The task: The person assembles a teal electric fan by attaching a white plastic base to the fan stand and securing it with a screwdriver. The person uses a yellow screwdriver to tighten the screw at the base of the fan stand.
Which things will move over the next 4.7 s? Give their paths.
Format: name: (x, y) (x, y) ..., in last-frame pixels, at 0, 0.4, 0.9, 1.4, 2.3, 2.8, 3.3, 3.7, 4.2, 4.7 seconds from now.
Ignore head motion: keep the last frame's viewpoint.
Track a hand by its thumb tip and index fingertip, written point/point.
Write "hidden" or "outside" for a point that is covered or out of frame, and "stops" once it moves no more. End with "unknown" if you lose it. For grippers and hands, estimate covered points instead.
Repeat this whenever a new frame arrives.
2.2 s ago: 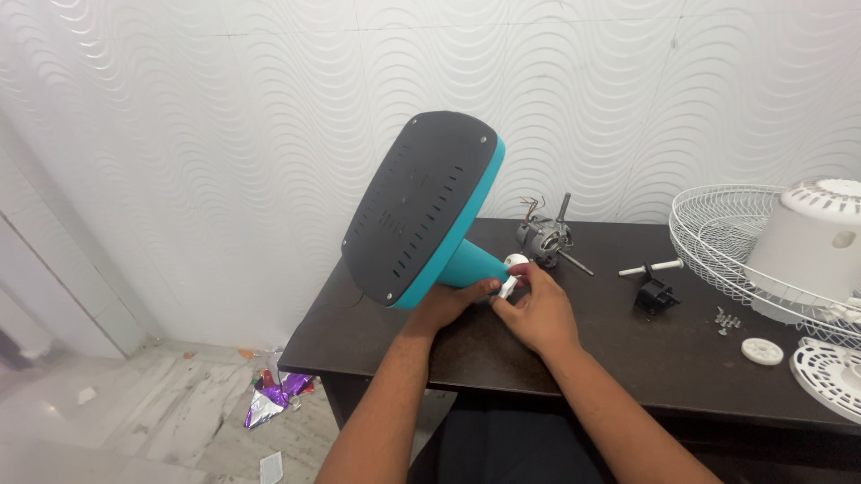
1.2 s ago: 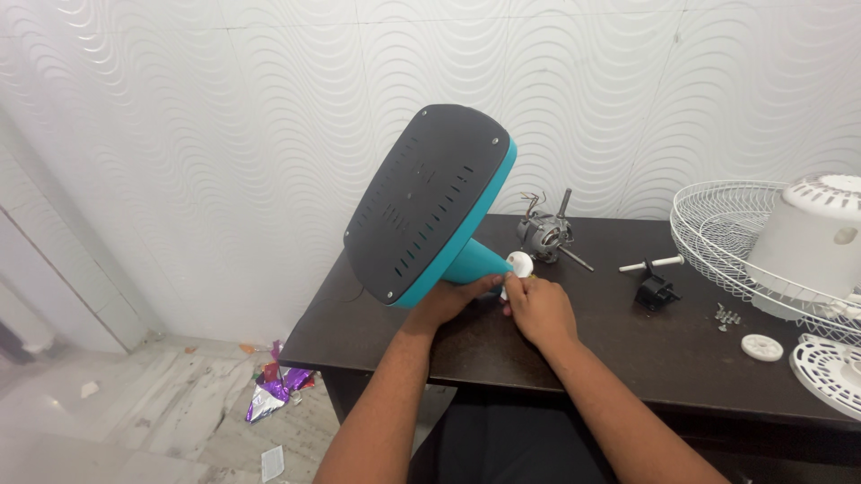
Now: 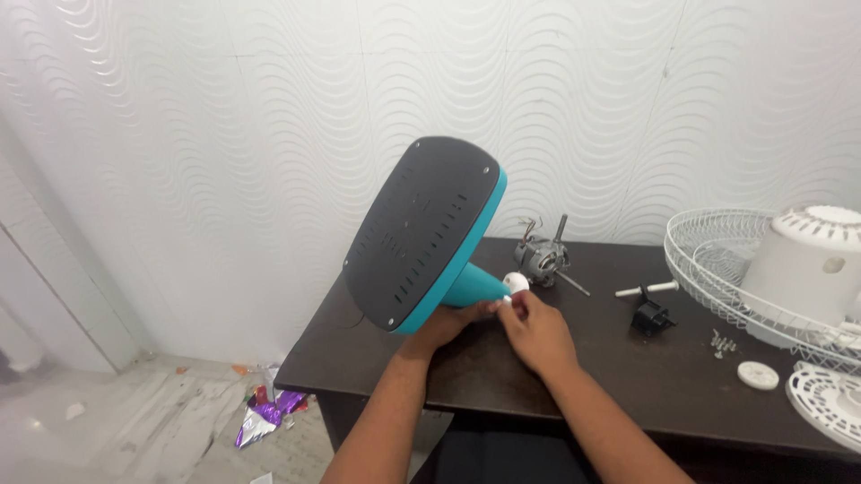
teal fan stand with black base plate: (432, 245) (437, 252) (435, 245) (434, 227) (431, 224) (432, 226) stops
white plastic knob: (506, 301) (513, 304) (505, 302) (494, 307) (491, 305) (491, 303) (488, 301) (490, 306) (489, 305) (493, 299)
left hand: (496, 308)/(479, 288) (499, 311)/(478, 275) (492, 300)/(476, 283) (484, 293)/(467, 288) (481, 292)/(461, 283) (482, 292)/(456, 274) (480, 293)/(459, 279) stops
right hand: (504, 305)/(511, 308) (505, 305)/(511, 304) (494, 305)/(505, 303) (486, 312)/(493, 308) (486, 318)/(498, 304) (511, 299)/(517, 306) (497, 300)/(515, 283) (493, 322)/(494, 293) (493, 316)/(500, 292) (495, 308)/(505, 297)

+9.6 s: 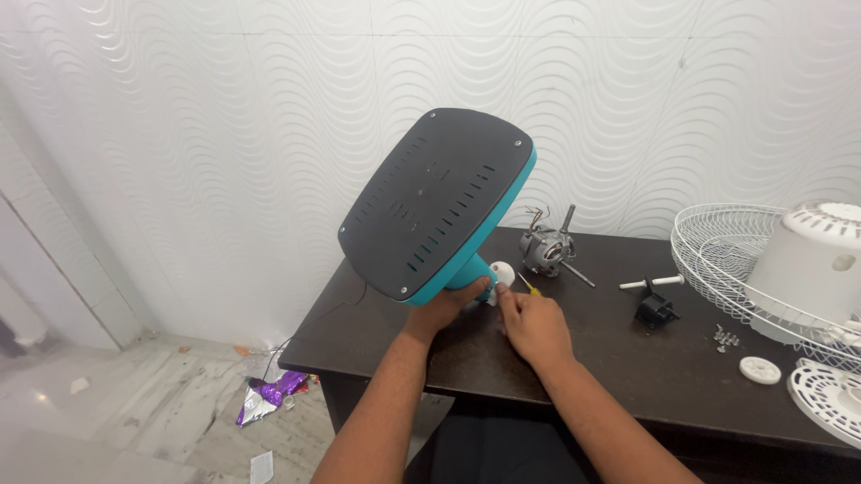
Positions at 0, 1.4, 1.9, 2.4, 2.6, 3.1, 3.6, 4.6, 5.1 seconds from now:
teal fan stand with black base plate: (441, 218) (455, 223) (461, 225) (453, 219) (452, 217) (445, 219) stops
left hand: (486, 281)/(470, 266) (496, 290)/(489, 272) (496, 290)/(491, 280) (495, 290)/(482, 282) (497, 290)/(476, 276) (492, 288)/(475, 270) (491, 287)/(482, 272) (496, 290)/(482, 277) (490, 291)/(474, 275)
right hand: (497, 291)/(505, 302) (494, 296)/(499, 295) (504, 291)/(494, 301) (512, 291)/(504, 302) (514, 290)/(509, 303) (493, 301)/(508, 306) (493, 308)/(504, 291) (517, 292)/(508, 315) (494, 313)/(506, 294)

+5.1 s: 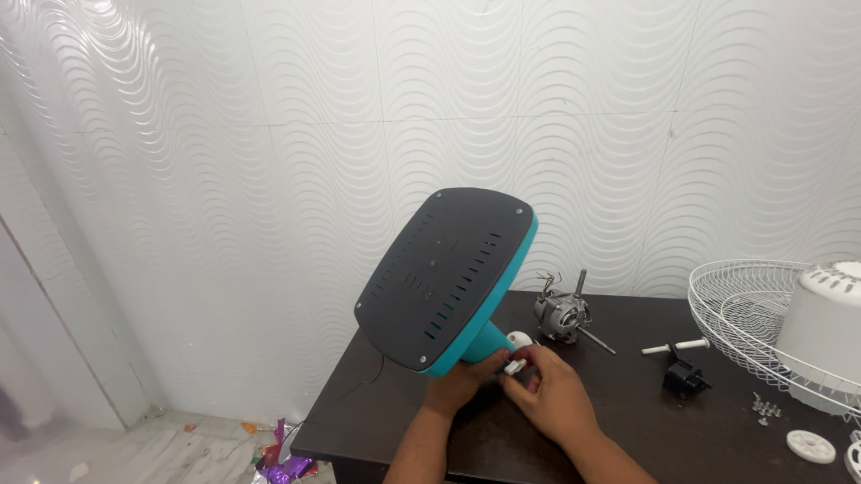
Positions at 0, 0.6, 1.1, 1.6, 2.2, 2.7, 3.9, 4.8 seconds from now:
teal fan stand with black base plate: (451, 289) (456, 293) (472, 288) (479, 290) (460, 285) (465, 285) (472, 297) (441, 285)
left hand: (501, 356)/(483, 338) (505, 359)/(489, 340) (517, 363)/(499, 342) (519, 364)/(504, 345) (512, 357)/(491, 339) (511, 360)/(494, 339) (484, 342)/(473, 328) (503, 351)/(486, 341)
right hand: (506, 380)/(517, 360) (522, 355)/(509, 378) (534, 356)/(523, 373) (536, 358)/(530, 372) (527, 356)/(525, 371) (513, 367)/(523, 364) (529, 351)/(534, 374) (524, 380)/(519, 366)

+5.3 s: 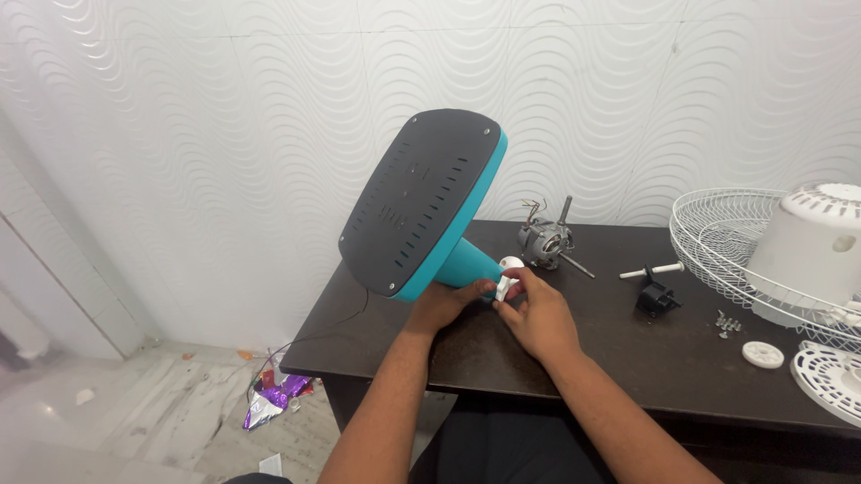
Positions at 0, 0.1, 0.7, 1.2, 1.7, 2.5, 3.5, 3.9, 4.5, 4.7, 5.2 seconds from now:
teal fan stand with black base plate: (430, 219) (431, 220) (433, 218) (445, 217) (429, 199) (444, 189) (484, 192) stops
white plastic knob: (503, 288) (503, 288) (503, 287) (505, 287) (501, 284) (493, 295) (483, 298) stops
right hand: (497, 306)/(505, 276) (496, 305)/(506, 277) (492, 300)/(505, 282) (499, 294)/(504, 280) (494, 288)/(488, 285) (496, 295)/(485, 287) (478, 302)/(488, 304) (492, 298)/(490, 308) (483, 301)/(489, 321) (485, 301)/(483, 319) (477, 306)/(488, 315)

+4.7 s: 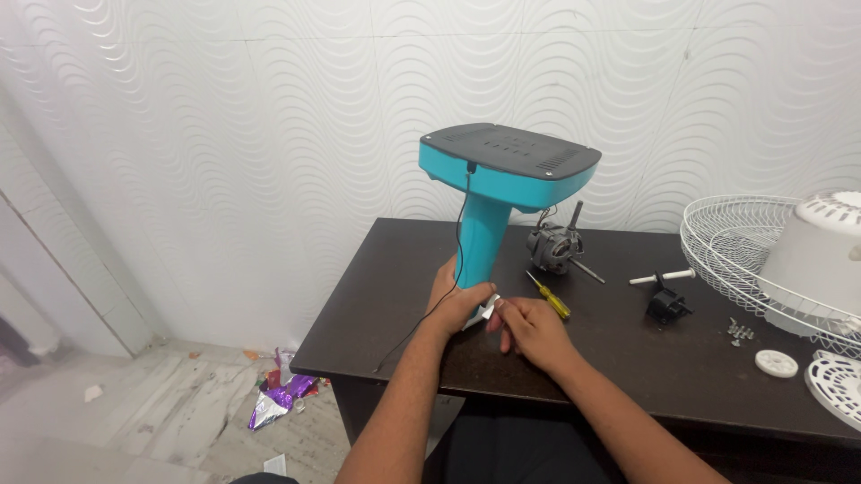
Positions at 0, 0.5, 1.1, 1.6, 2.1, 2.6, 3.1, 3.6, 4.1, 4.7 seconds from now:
right hand: (495, 306)/(493, 324) (488, 311)/(498, 320) (502, 296)/(511, 303) (483, 313)/(495, 312) (485, 304)/(493, 304) (486, 309)/(493, 310) (485, 308)/(492, 301) (495, 293)/(487, 312) (487, 308)/(489, 292) (509, 305)/(513, 297)

